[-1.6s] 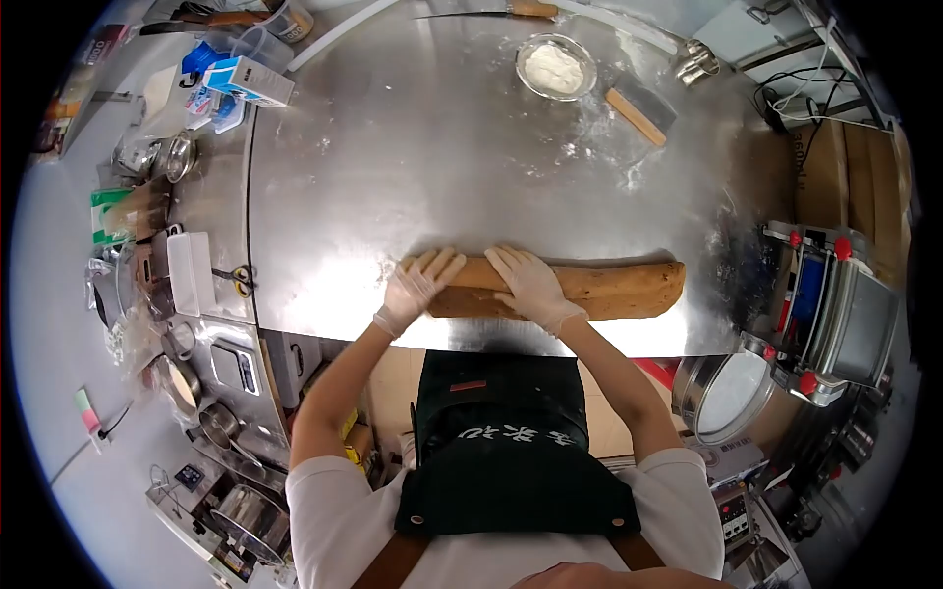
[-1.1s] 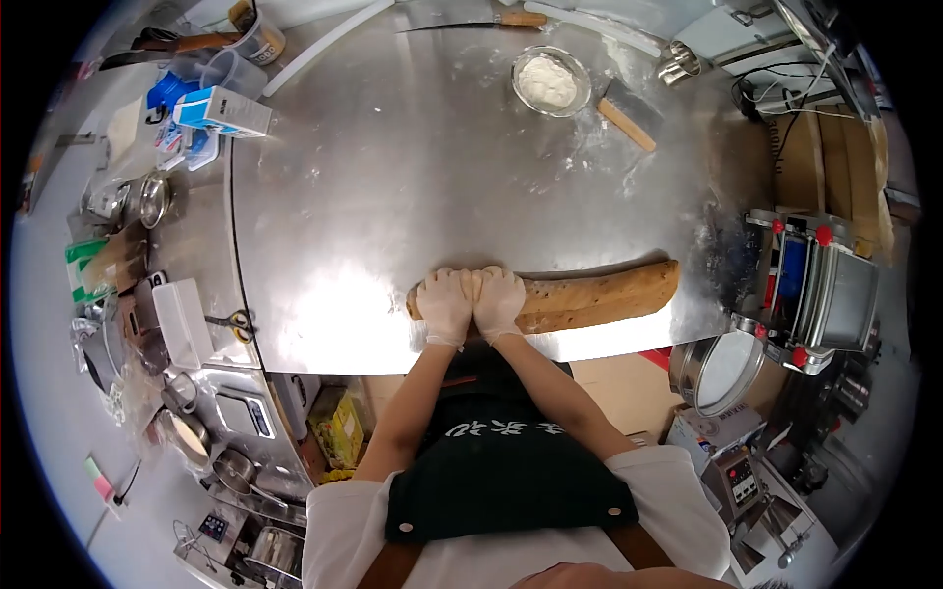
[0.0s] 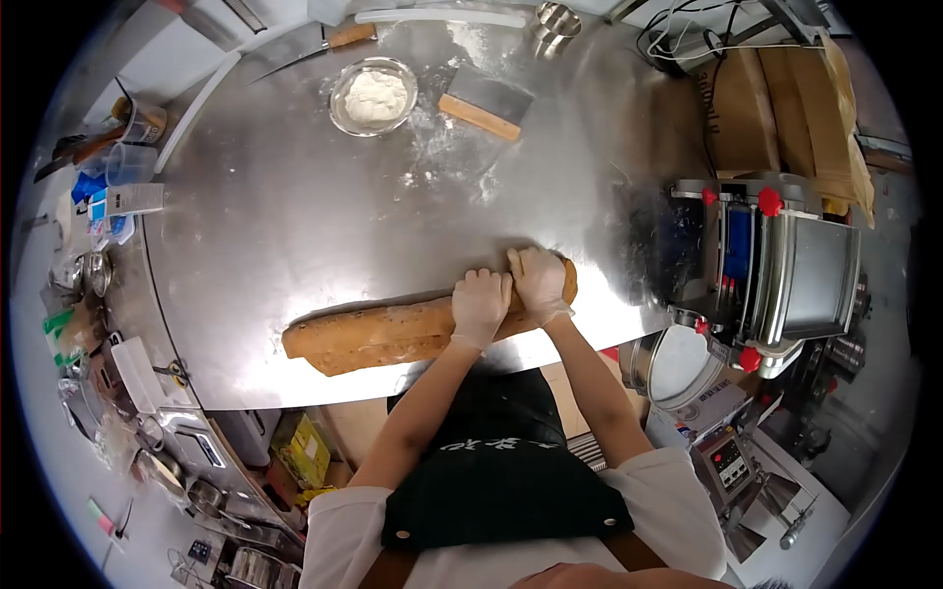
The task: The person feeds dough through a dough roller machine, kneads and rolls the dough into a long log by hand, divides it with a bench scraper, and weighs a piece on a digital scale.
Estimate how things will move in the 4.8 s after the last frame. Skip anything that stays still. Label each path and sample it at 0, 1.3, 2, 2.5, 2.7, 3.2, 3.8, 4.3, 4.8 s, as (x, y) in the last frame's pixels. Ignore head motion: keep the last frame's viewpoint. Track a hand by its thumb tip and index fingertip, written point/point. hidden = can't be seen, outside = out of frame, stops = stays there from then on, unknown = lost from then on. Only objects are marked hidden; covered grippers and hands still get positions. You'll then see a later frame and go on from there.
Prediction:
long brown dough log: (430, 325) (447, 337) (426, 353) (405, 356) (400, 359) (405, 350) (427, 346) (443, 340) (450, 340)
left hand: (501, 277)/(492, 283) (526, 349)/(530, 321) (410, 370)/(404, 338) (314, 359)/(319, 337) (318, 355)/(317, 345) (329, 347)/(321, 332) (440, 336)/(436, 329) (516, 314)/(510, 305) (552, 292)/(541, 293)
right hand: (513, 256)/(519, 263) (547, 335)/(535, 323) (416, 367)/(401, 335) (342, 362)/(323, 347) (329, 370)/(319, 351) (329, 349)/(332, 338) (441, 326)/(446, 323) (521, 300)/(525, 304) (559, 280)/(561, 284)

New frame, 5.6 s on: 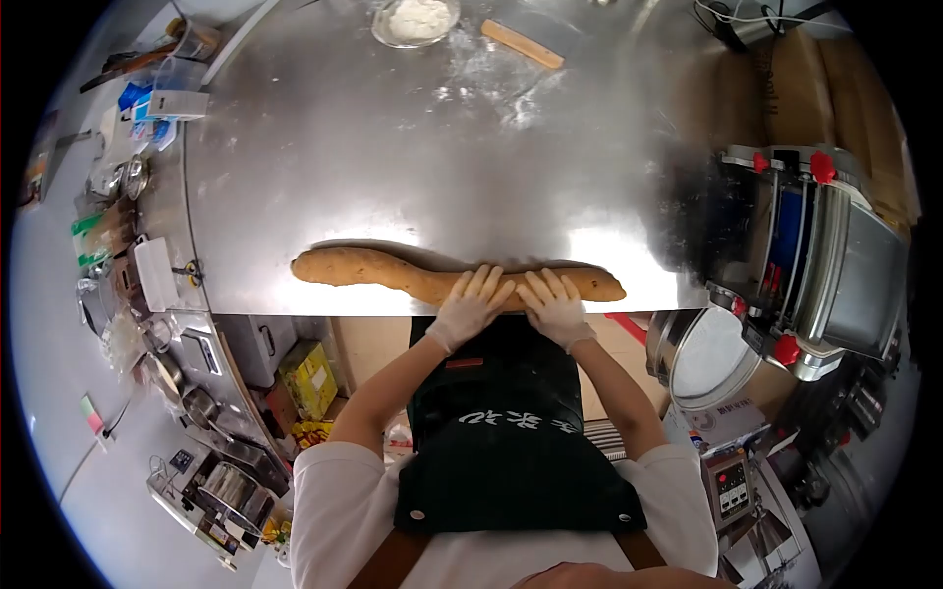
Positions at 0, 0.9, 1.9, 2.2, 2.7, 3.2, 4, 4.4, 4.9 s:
long brown dough log: (451, 287) (420, 291) (384, 219) (387, 228) (378, 241) (377, 250) (367, 200) (368, 207) (385, 212)
left hand: (496, 310)/(508, 282) (370, 314)/(358, 268) (315, 207)/(294, 180) (321, 228)/(306, 202) (324, 267)/(314, 239) (314, 270)/(301, 239) (318, 196)/(306, 168) (304, 201)/(294, 175) (298, 207)/(280, 180)
right hand: (528, 308)/(519, 286) (408, 317)/(398, 274) (406, 208)/(418, 173) (325, 240)/(330, 212) (327, 269)/(322, 239) (321, 277)/(313, 247) (384, 177)/(394, 146) (415, 173)/(430, 139) (469, 176)/(493, 148)

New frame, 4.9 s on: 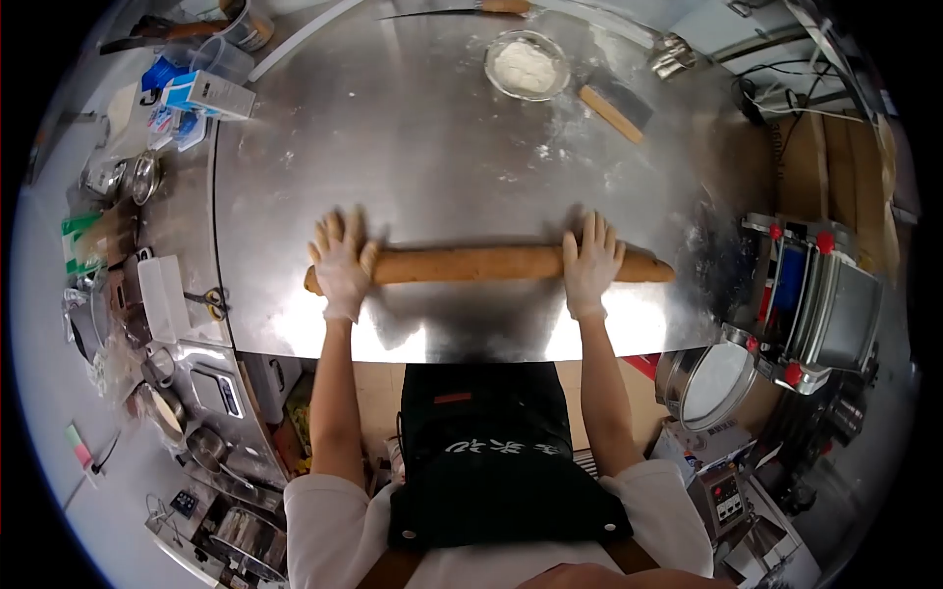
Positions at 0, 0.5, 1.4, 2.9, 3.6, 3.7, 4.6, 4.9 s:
long brown dough log: (486, 264) (514, 250) (530, 245) (501, 264) (456, 267) (462, 292) (434, 270) (430, 269)
left hand: (377, 245)/(356, 212) (613, 270)/(614, 235) (607, 250)/(607, 208) (401, 213)/(373, 184) (372, 246)/(343, 209) (379, 295)/(349, 257) (323, 278)/(326, 243) (381, 263)/(364, 222)
right hand: (568, 237)/(589, 213) (606, 266)/(611, 233) (627, 239)/(637, 208) (612, 226)/(642, 213) (473, 240)/(494, 206) (473, 290)/(493, 252) (351, 286)/(356, 254) (366, 255)/(378, 221)

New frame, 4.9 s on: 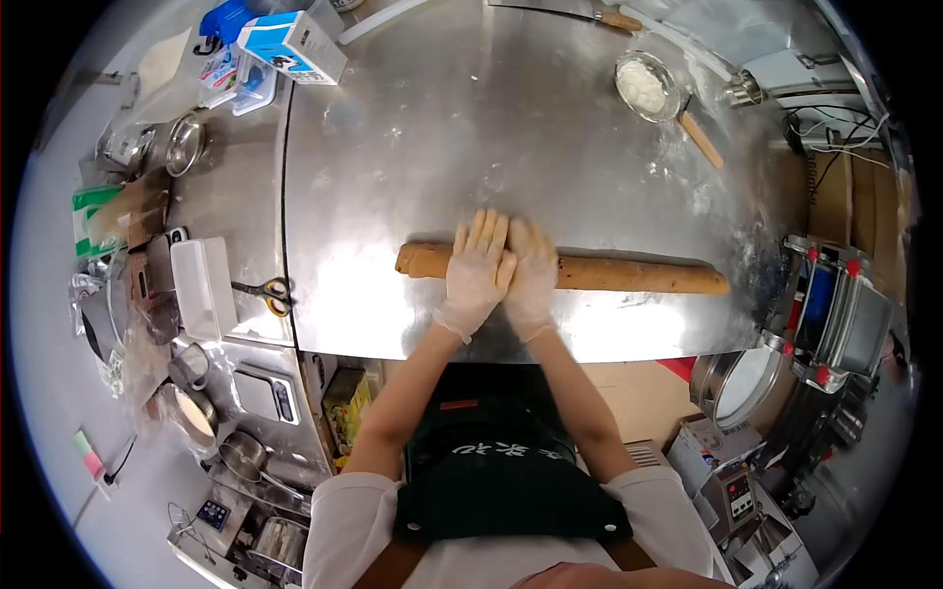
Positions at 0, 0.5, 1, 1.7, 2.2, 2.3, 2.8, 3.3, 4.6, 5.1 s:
long brown dough log: (569, 272) (571, 262) (565, 289) (572, 286) (588, 298) (590, 264) (604, 273) (611, 276) (641, 255) (613, 289)
left hand: (512, 262)/(494, 217) (491, 252)/(487, 219) (475, 281)/(469, 246) (518, 296)/(518, 253) (492, 289)/(486, 258) (489, 236)/(481, 204) (471, 244)/(449, 213) (656, 302)/(666, 268) (624, 222)/(610, 187) (657, 304)/(658, 271)
right hand: (501, 253)/(514, 218) (505, 250)/(519, 214) (529, 303)/(545, 268) (579, 296)/(588, 258) (630, 295)/(643, 267) (651, 245)/(665, 223) (681, 256)/(693, 236) (685, 295)/(694, 266) (725, 233)/(736, 217) (659, 302)/(670, 276)

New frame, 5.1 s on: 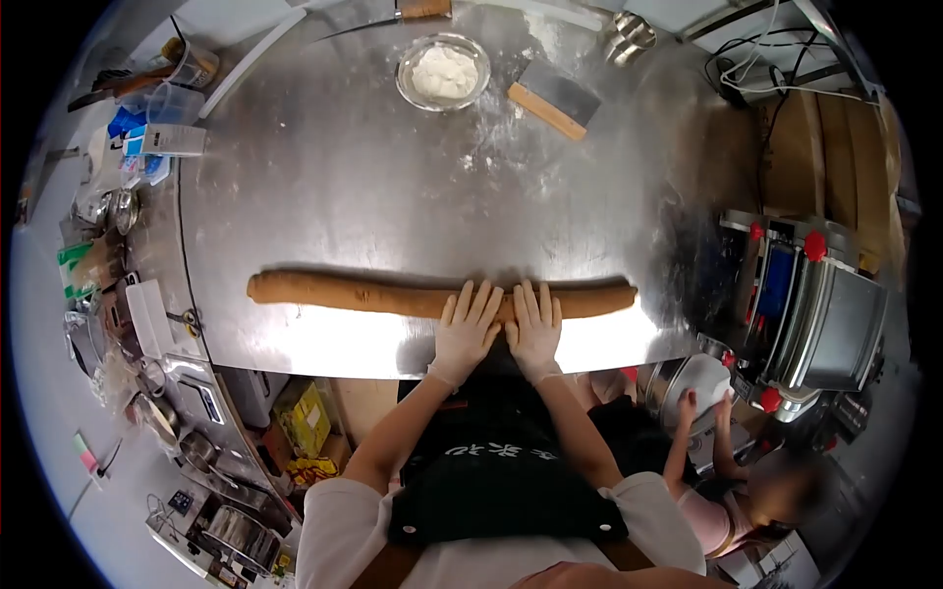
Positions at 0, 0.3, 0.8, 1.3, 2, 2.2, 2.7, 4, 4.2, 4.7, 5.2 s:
long brown dough log: (436, 303) (449, 273) (457, 283) (457, 290) (430, 272) (426, 272) (403, 281) (422, 286) (438, 302) stops
left hand: (499, 316)/(493, 279) (471, 232)/(459, 197) (442, 256)/(433, 223) (424, 272)/(416, 241) (316, 304)/(297, 251) (281, 294)/(277, 263) (310, 298)/(296, 267) (368, 267)/(346, 237) (431, 318)/(419, 280) (406, 298)/(395, 267) (381, 298)/(367, 270)
right hand: (507, 313)/(519, 282) (529, 236)/(547, 204) (566, 249)/(584, 220) (596, 264)/(612, 241) (389, 293)/(383, 261) (346, 278)/(343, 268) (306, 299)/(304, 269) (465, 244)/(487, 208) (461, 316)/(461, 277) (493, 288)/(503, 255) (536, 283)/(556, 259)

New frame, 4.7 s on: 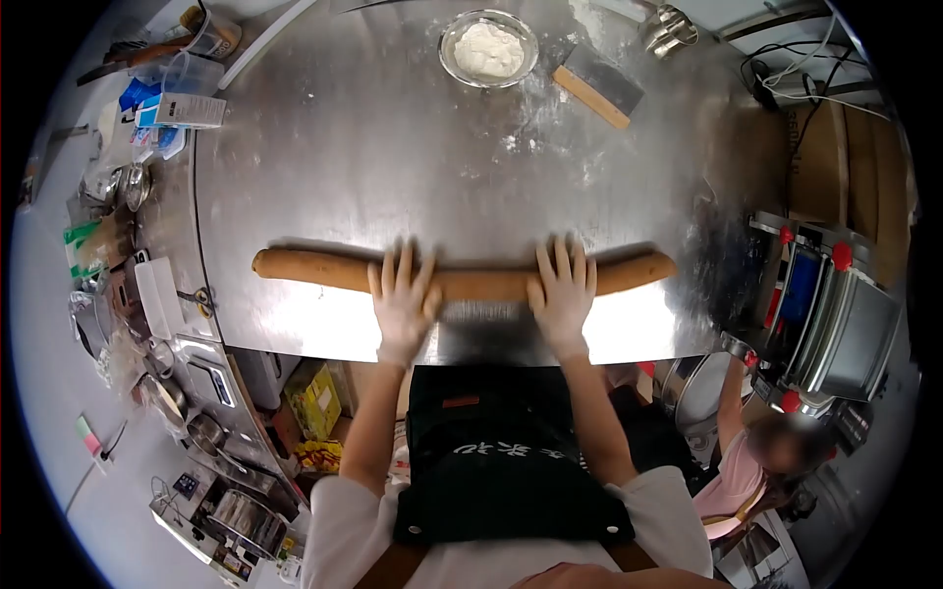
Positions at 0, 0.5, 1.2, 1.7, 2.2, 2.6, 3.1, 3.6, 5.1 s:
long brown dough log: (469, 284) (468, 286) (468, 261) (465, 249) (453, 246) (446, 245) (446, 245) (446, 245) (486, 271)
bench scraper with wooden handle: (598, 87) (598, 87) (598, 87) (598, 87) (598, 87) (596, 85) (629, 129) (459, 254) (582, 182)
left hand: (441, 281)/(431, 248) (413, 280)/(399, 250) (318, 278)/(311, 232) (266, 274)/(261, 237) (297, 285)/(264, 234) (311, 342)/(267, 336) (306, 337)/(270, 325) (444, 202)/(421, 144) (473, 307)/(486, 269)
right hand: (531, 274)/(543, 241) (574, 272)/(595, 248) (620, 269)/(634, 226) (675, 273)/(683, 244) (625, 270)/(650, 229) (594, 105)/(598, 91) (620, 142)/(633, 136) (458, 277)/(469, 260) (634, 300)/(627, 271)

